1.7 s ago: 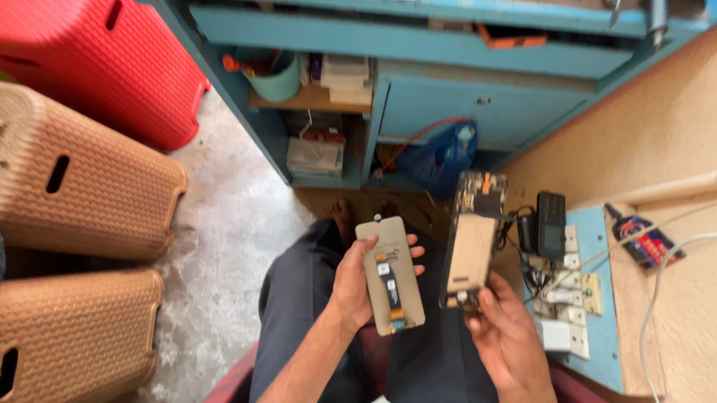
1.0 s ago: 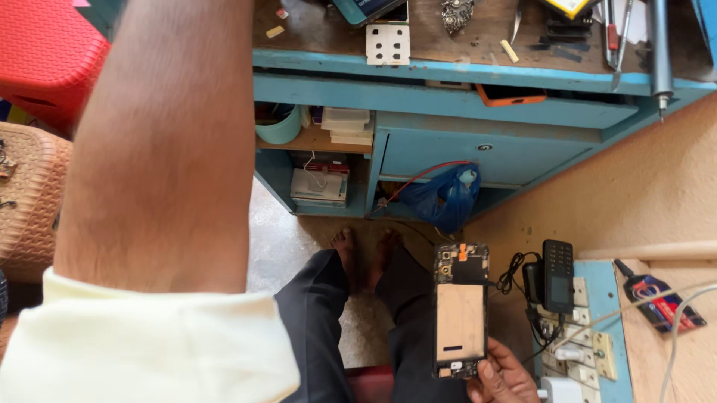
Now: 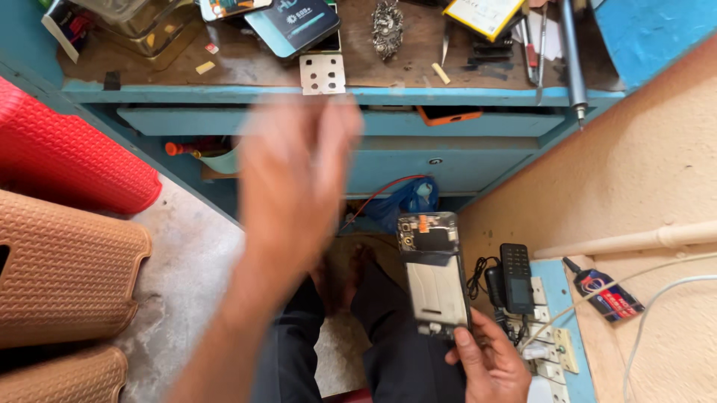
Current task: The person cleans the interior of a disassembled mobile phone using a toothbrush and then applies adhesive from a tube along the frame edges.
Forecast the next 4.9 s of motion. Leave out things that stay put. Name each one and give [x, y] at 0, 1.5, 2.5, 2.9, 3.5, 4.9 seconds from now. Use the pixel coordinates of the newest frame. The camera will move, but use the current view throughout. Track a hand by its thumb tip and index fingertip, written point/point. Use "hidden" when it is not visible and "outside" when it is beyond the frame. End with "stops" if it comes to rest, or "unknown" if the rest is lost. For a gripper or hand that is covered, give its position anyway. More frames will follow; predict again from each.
disassembled phone frame: [434, 274] [357, 310] [383, 318] [391, 354] [396, 343] [393, 343]
slim metal utility knife: [529, 53] hidden [568, 65] [427, 381] [394, 379] [423, 360]
left hand: [346, 115]/[328, 102] [324, 309]/[328, 291] [343, 310]/[355, 296] [358, 350]/[364, 331] [363, 350]/[366, 325] [366, 357]/[369, 327]
right hand: [463, 331]/[469, 311] [528, 43]/[549, 33] [525, 123]/[526, 135] [412, 357]/[395, 347] [379, 365]/[375, 346] [410, 344]/[412, 330]

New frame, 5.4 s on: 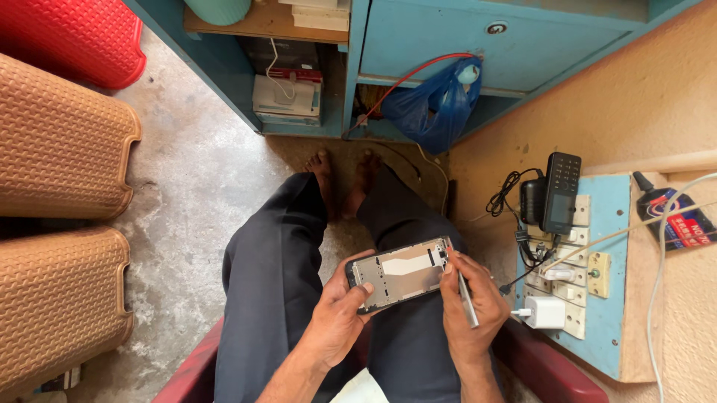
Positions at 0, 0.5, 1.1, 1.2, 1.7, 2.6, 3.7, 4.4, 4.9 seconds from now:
slim metal utility knife: [462, 285] [459, 286] [401, 303] [438, 298] [392, 303] [386, 309] [381, 309] [385, 301] [388, 299]
right hand: [447, 269]/[454, 253] [444, 270]/[447, 254] [402, 282]/[405, 267] [419, 272]/[419, 263] [385, 284]/[387, 272] [370, 291]/[370, 276] [367, 290]/[369, 276] [367, 292]/[362, 276] [372, 294]/[366, 277]

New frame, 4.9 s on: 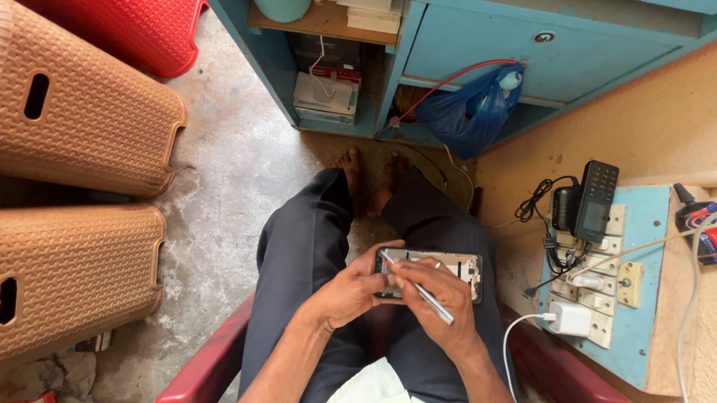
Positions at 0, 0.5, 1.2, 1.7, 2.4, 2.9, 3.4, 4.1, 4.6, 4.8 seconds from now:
disassembled phone frame: [429, 275] [425, 275] [427, 275] [425, 272] [424, 266] [426, 292] [426, 303] stops
slim metal utility knife: [418, 289] [459, 269] [468, 267] [473, 262] [470, 260] [471, 283] [456, 294] [450, 295] stops
left hand: [391, 278]/[402, 245] [385, 254]/[374, 240] [392, 259]/[377, 247] [374, 247]/[370, 242] [363, 234]/[354, 237] [405, 268]/[411, 245] [422, 260]/[428, 264] [421, 262]/[429, 260] stops
right hand: [402, 283]/[397, 267] [448, 258]/[441, 242] [461, 256]/[452, 239] [467, 252]/[456, 235] [466, 250]/[455, 232] [456, 268]/[453, 248] [439, 278]/[443, 261] [435, 278]/[438, 263] [439, 276]/[443, 261] [439, 277]/[443, 262]

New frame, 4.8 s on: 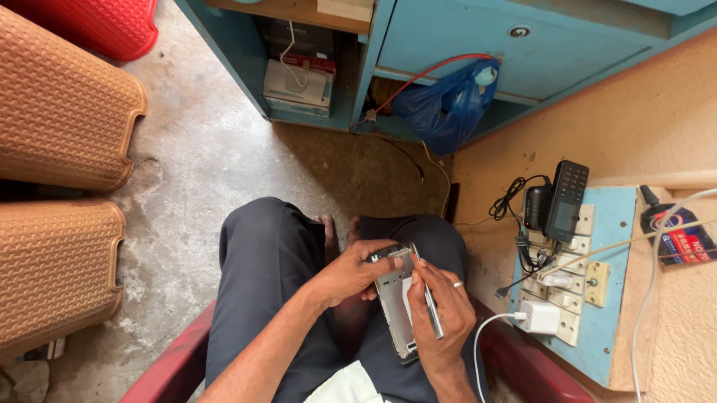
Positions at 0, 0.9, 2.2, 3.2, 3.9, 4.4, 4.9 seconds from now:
disassembled phone frame: [402, 302] [437, 266] [434, 266] [441, 297] [433, 292] stops
slim metal utility knife: [428, 293] [434, 292] [480, 289] [482, 287] [468, 286] stops
left hand: [400, 261]/[409, 256] [403, 267]/[408, 259] [399, 268]/[408, 257] [429, 271]/[421, 262] stops
right hand: [418, 276]/[422, 262] [416, 280]/[418, 260] [467, 271]/[473, 257] [467, 268]/[471, 253] [454, 266]/[460, 249] stops

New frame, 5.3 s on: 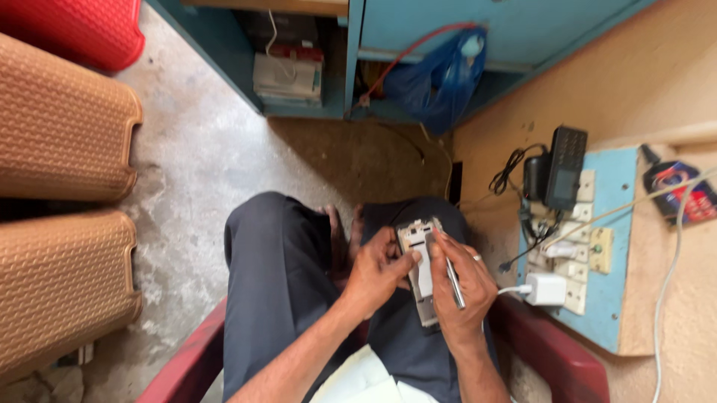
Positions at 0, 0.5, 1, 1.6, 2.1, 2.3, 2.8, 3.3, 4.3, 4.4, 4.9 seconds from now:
disassembled phone frame: [426, 273] [431, 267] [428, 268] [428, 270] [427, 271] [425, 271] [425, 271] [423, 271] [424, 275] [425, 274] [416, 260]
slim metal utility knife: [450, 268] [456, 259] [449, 266] [438, 270] [419, 272] [422, 268] [435, 265] [441, 268] [434, 262] [437, 275] [460, 265]
left hand: [417, 253]/[411, 247] [417, 249]/[412, 240] [416, 248]/[411, 241] [413, 250]/[409, 242] [411, 250]/[410, 242] [409, 251]/[411, 240] [413, 249]/[411, 240] [412, 249]/[409, 242] [413, 251]/[412, 241] [411, 249]/[413, 239] [399, 256]/[384, 231]
right hand: [438, 250]/[440, 234] [442, 241]/[445, 229] [436, 241]/[438, 228] [425, 249]/[427, 234] [407, 256]/[409, 243] [409, 253]/[411, 239] [422, 249]/[424, 233] [429, 249]/[430, 237] [418, 255]/[415, 237] [418, 266]/[413, 249] [449, 250]/[442, 230]

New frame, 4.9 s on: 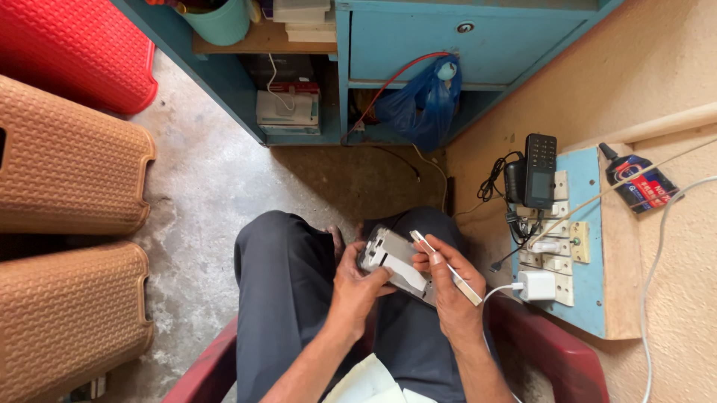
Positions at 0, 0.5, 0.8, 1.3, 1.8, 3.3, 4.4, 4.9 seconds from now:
disassembled phone frame: [406, 266] [415, 259] [417, 258] [418, 254] [416, 254] stops
slim metal utility knife: [446, 269] [432, 274] [426, 277] [403, 280] [401, 280] [456, 266] [387, 283] [389, 280]
left hand: [390, 264]/[376, 242] [386, 258]/[394, 250] [388, 261]/[393, 251] [383, 259]/[391, 258] [383, 259]/[389, 256] [384, 259]/[389, 248] [380, 267]/[385, 252] [378, 260]/[383, 253]
right hand: [434, 255]/[428, 237] [418, 263]/[418, 252] [407, 267]/[404, 251] [387, 269]/[388, 256] [387, 269]/[388, 255] [448, 250]/[451, 239] [376, 273]/[376, 261] [375, 269]/[377, 256]

